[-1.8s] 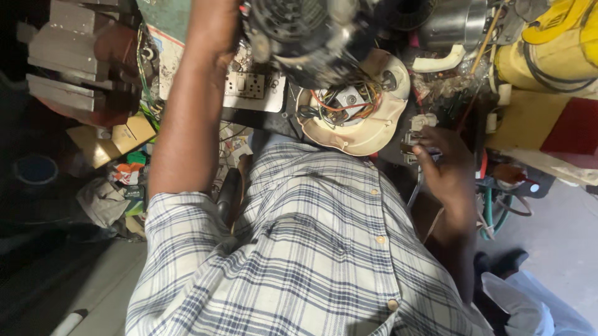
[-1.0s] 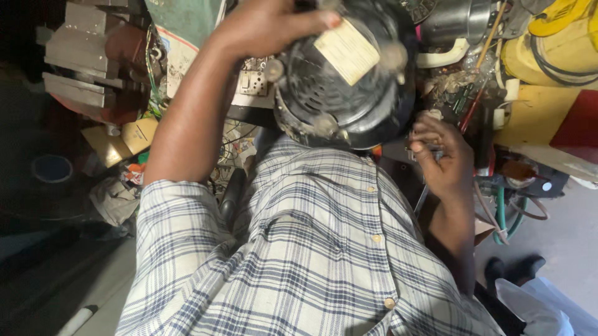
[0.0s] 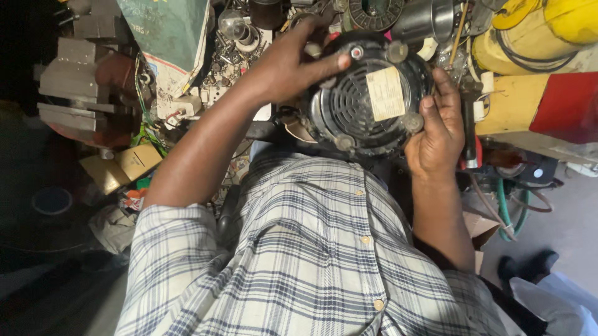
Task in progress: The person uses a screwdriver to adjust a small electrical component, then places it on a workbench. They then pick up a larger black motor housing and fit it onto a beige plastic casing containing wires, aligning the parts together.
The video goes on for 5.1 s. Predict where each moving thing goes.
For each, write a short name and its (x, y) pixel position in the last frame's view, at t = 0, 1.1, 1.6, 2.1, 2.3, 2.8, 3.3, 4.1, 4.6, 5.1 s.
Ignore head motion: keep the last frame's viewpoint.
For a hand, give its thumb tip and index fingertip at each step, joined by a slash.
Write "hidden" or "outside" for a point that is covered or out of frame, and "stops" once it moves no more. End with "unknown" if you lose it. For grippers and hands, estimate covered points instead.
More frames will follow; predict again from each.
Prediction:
black round vented motor housing cover: (368, 97) (177, 86) (237, 91) (326, 95) (338, 106) (319, 87) (235, 72) (132, 128) (229, 101) (243, 105)
left hand: (345, 67)/(322, 25) (100, 23)/(131, 20) (216, 44)/(226, 46) (344, 49)/(347, 53) (352, 56)/(353, 62) (332, 29)/(337, 29) (198, 31)/(229, 30) (59, 103)/(95, 88) (158, 70)/(187, 61) (173, 73)/(202, 64)
right hand: (426, 98)/(437, 69) (410, 96)/(421, 78) (389, 118)/(400, 101) (386, 141)/(404, 124) (380, 148)/(402, 129) (386, 159)/(403, 142) (397, 129)/(409, 107) (372, 56)/(374, 34) (337, 70)/(342, 65) (334, 70)/(338, 68)

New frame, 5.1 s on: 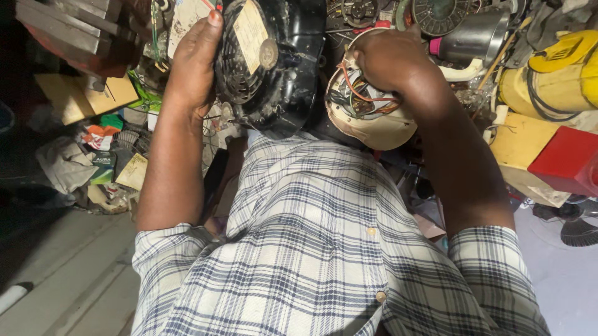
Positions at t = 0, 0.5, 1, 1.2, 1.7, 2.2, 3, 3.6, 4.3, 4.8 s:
black round vented motor housing cover: (271, 63) (282, 43) (305, 29) (325, 51) (336, 66) (335, 69) (330, 76) (328, 51) (327, 40) (320, 47)
left hand: (215, 9)/(238, 7) outside outside/(346, 11) (342, 12)/(352, 19) (365, 6)/(351, 33) (361, 8)/(350, 33) (345, 30)/(333, 46) outside/(347, 9) outside/(360, 9) outside/(352, 6)
right hand: (356, 54)/(358, 53) (364, 53)/(371, 49) (368, 50)/(376, 37) (365, 54)/(373, 42) (360, 53)/(370, 51) (363, 55)/(377, 50) (364, 66)/(371, 56) (316, 108)/(324, 98) (321, 72)/(323, 76) (337, 78)/(345, 69)

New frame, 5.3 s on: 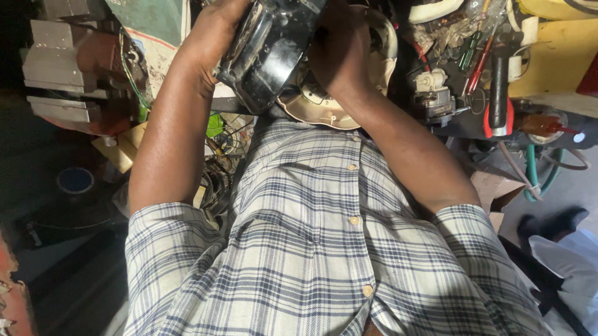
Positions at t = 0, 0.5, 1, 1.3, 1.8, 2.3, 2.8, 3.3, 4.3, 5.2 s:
black round vented motor housing cover: (271, 47) (276, 50) (273, 52) (281, 56) (288, 69) (320, 79) (327, 70) (327, 67) (333, 82) (333, 50)
beige and maroon plastic casing with wires: (336, 71) (336, 71) (336, 71) (336, 71) (336, 71) (336, 71) hidden hidden hidden (309, 142)
left hand: outside outside outside/(279, 5) outside/(279, 9) (259, 8)/(276, 18) (299, 33)/(278, 4) (299, 30)/(275, 18) (309, 54)/(267, 24) (304, 114)/(280, 28) (296, 102)/(274, 9)
right hand: (321, 31)/(311, 23) (305, 28)/(309, 23) (312, 32)/(307, 19) (303, 30)/(310, 18) (298, 52)/(302, 25) (410, 67)/(409, 55) (362, 106)/(395, 53) (366, 93)/(390, 46) (378, 113)/(402, 64) (396, 76)/outside

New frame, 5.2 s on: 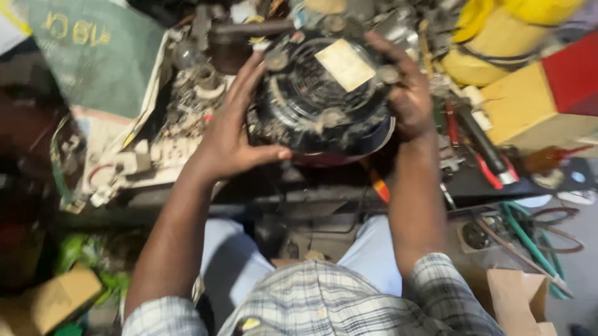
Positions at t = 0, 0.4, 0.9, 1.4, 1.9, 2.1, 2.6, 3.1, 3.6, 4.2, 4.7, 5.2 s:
black round vented motor housing cover: (325, 93) (324, 92) (325, 97) (328, 95) (327, 96) (327, 97) (327, 97) (335, 89) (343, 84) (328, 100) stops
beige and maroon plastic casing with wires: (329, 157) (329, 158) (334, 163) (332, 163) (327, 163) (327, 162) (327, 163) (325, 155) (319, 147) (318, 167) (323, 171) (322, 171)
left hand: (290, 158)/(262, 65) (290, 155)/(257, 69) (292, 168)/(257, 90) (300, 169)/(266, 92) (298, 166)/(264, 86) (298, 167)/(266, 86) (298, 165)/(266, 86) (313, 148)/(262, 80) (326, 149)/(271, 76) (311, 172)/(257, 93) (303, 168)/(254, 91) (305, 169)/(258, 98)
right hand: (397, 100)/(377, 44) (394, 89)/(361, 40) (397, 86)/(364, 56) (403, 92)/(374, 65) (403, 95)/(377, 65) (401, 96)/(377, 65) (402, 96)/(379, 66) (411, 85)/(387, 64) (425, 79)/(398, 53) (413, 103)/(386, 74) (408, 107)/(385, 76) (405, 105)/(385, 77)

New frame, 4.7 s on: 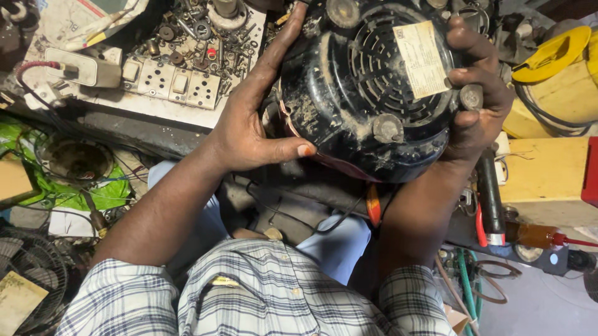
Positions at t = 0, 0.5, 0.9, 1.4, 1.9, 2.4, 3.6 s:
black round vented motor housing cover: (374, 84) (372, 85) (372, 86) (376, 88) (365, 99) (365, 97) (370, 92)
beige and maroon plastic casing with wires: (335, 162) (334, 163) (334, 164) (314, 159) (304, 159) (305, 161) (314, 159)
left hand: (312, 150)/(289, 29) (313, 151)/(291, 40) (309, 152)/(289, 41) (330, 113)/outside (353, 65)/(340, 44) unknown
right hand: (464, 127)/(450, 78) (463, 123)/(451, 79) (460, 124)/(452, 82) (455, 128)/(445, 83) stops

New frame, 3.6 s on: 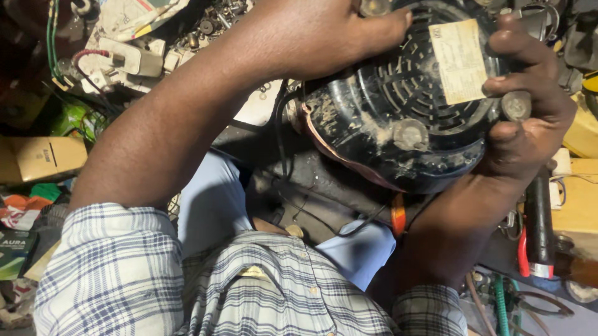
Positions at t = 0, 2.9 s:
beige and maroon plastic casing with wires: (341, 159) (355, 151)
left hand: (401, 24)/(387, 9) (407, 13)/outside
right hand: (495, 138)/(490, 89) (516, 167)/(537, 65)

